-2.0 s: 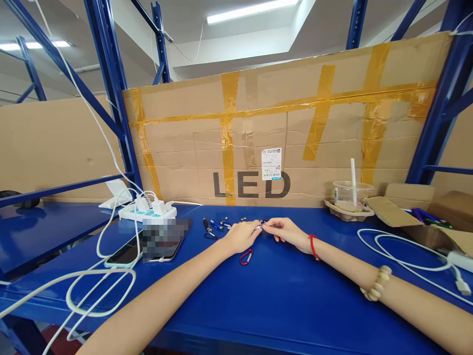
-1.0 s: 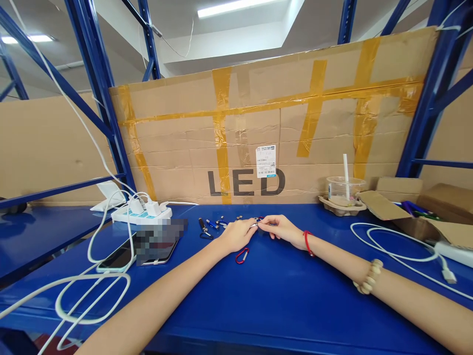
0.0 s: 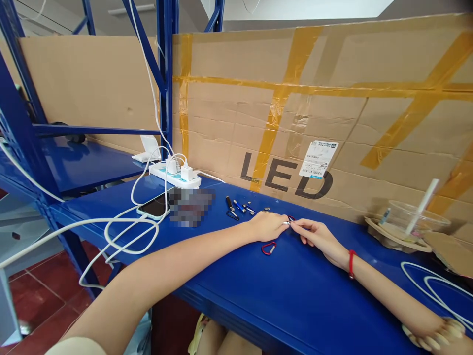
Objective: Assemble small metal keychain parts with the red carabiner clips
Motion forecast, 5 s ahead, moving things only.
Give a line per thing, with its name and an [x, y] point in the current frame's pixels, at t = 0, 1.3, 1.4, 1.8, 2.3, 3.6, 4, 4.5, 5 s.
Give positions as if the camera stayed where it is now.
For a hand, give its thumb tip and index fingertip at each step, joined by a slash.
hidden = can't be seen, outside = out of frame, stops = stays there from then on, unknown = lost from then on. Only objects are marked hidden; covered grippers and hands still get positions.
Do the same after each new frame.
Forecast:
right hand: [291, 225]/[288, 228] [296, 222]/[292, 227] [297, 222]/[292, 227] [295, 222]/[291, 228] [296, 222]/[291, 227] [295, 223]/[290, 228] [295, 222]/[290, 227] [297, 225]/[294, 230] [298, 223]/[297, 231]

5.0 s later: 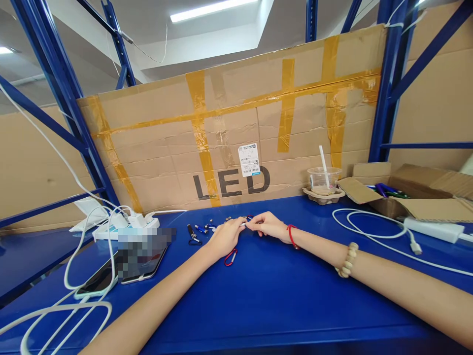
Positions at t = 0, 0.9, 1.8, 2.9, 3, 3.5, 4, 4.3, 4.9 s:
silver carabiner clip with chain: hidden [261, 223] hidden [250, 226] [249, 227] [246, 231] [246, 233] [247, 232] [251, 220]
left hand: [244, 225]/[248, 224] [237, 222]/[238, 223] stops
right hand: [245, 224]/[249, 231] [259, 207]/[259, 212] [253, 222]/[256, 224] [246, 230]/[250, 227] [244, 231]/[249, 228] [242, 234]/[241, 232] [243, 235]/[244, 235] [242, 235]/[243, 233] [252, 216]/[244, 211]

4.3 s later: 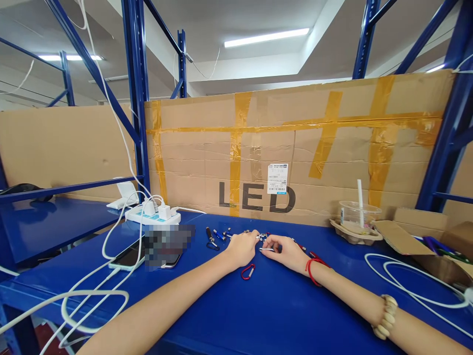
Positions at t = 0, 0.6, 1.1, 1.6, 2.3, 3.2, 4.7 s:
silver carabiner clip with chain: [268, 249] [274, 238] [270, 240] [266, 242] [270, 239] [274, 253] [264, 249]
right hand: [263, 251]/[263, 250] [275, 234]/[267, 228] [276, 231]/[268, 234] [268, 245]/[263, 239] [274, 240]/[269, 235] [270, 238]/[272, 243] [263, 236]/[270, 248]

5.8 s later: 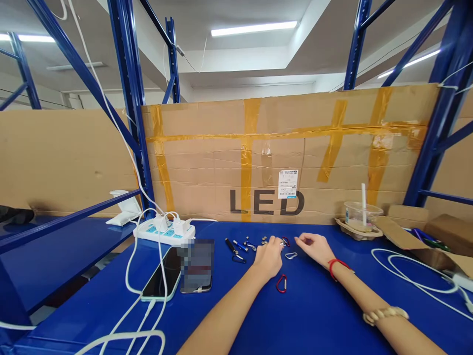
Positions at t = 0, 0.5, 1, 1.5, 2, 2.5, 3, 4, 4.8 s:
silver carabiner clip with chain: [291, 255] [291, 255] [294, 253] [298, 256] [302, 249] [299, 246] [303, 250] [301, 252] [296, 248]
small silver metal keychain tube: [282, 244] [278, 240] [286, 240] [291, 242] [295, 248] [293, 244] [294, 246] [294, 246] [290, 243]
left hand: [281, 244]/[282, 246] [276, 238]/[279, 239] [284, 241]/[288, 242] [287, 244]/[292, 244] [294, 250]/[298, 251] [293, 247]/[297, 247] [294, 247]/[297, 250] [292, 248]/[299, 248] [288, 245]/[293, 244]
right hand: [293, 237]/[300, 247] [292, 240]/[292, 245] [304, 258]/[293, 257] [301, 256]/[301, 259] [301, 251]/[299, 252] [299, 246]/[293, 238] [299, 250]/[287, 236] [296, 252]/[291, 256] [291, 249]/[281, 239]

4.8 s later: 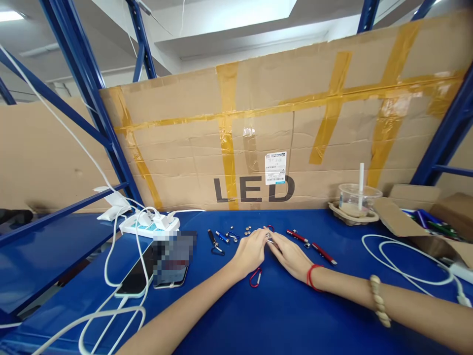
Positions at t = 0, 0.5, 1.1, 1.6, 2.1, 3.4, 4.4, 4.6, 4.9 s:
left hand: [264, 238]/[271, 237] [264, 240]/[271, 237] [267, 242]/[271, 239] [266, 241]/[271, 239] [260, 236]/[267, 234] [272, 238]/[277, 248] [266, 234]/[272, 241] stops
right hand: [268, 243]/[260, 231] [270, 243]/[260, 233] [272, 245]/[262, 238] [272, 244]/[260, 236] [264, 243]/[261, 244] [278, 237]/[268, 230] [273, 239]/[267, 227] [274, 240]/[267, 233] [273, 237]/[270, 238]

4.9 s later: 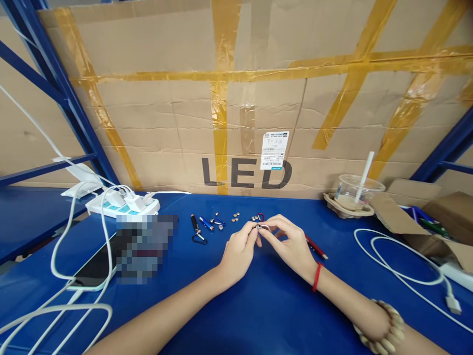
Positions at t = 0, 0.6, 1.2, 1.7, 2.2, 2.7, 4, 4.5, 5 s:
silver carabiner clip with chain: [264, 228] [263, 229] [264, 238] [264, 245] [263, 244] [264, 248] [266, 250] [264, 249] [262, 251]
small silver metal keychain tube: [256, 227] [250, 235] [252, 241] [248, 242] [245, 239] stops
left hand: [257, 229]/[264, 231] [250, 217]/[252, 234] [254, 225]/[243, 241] [257, 235]/[245, 252] [257, 230]/[257, 239] [257, 230]/[257, 244] stops
right hand: [263, 229]/[260, 229] [262, 228]/[260, 230] [259, 239]/[261, 244] [258, 252]/[264, 253] [259, 236]/[260, 248] [258, 236]/[259, 249] [259, 234]/[258, 251] [258, 235]/[258, 251] [255, 236]/[255, 249]

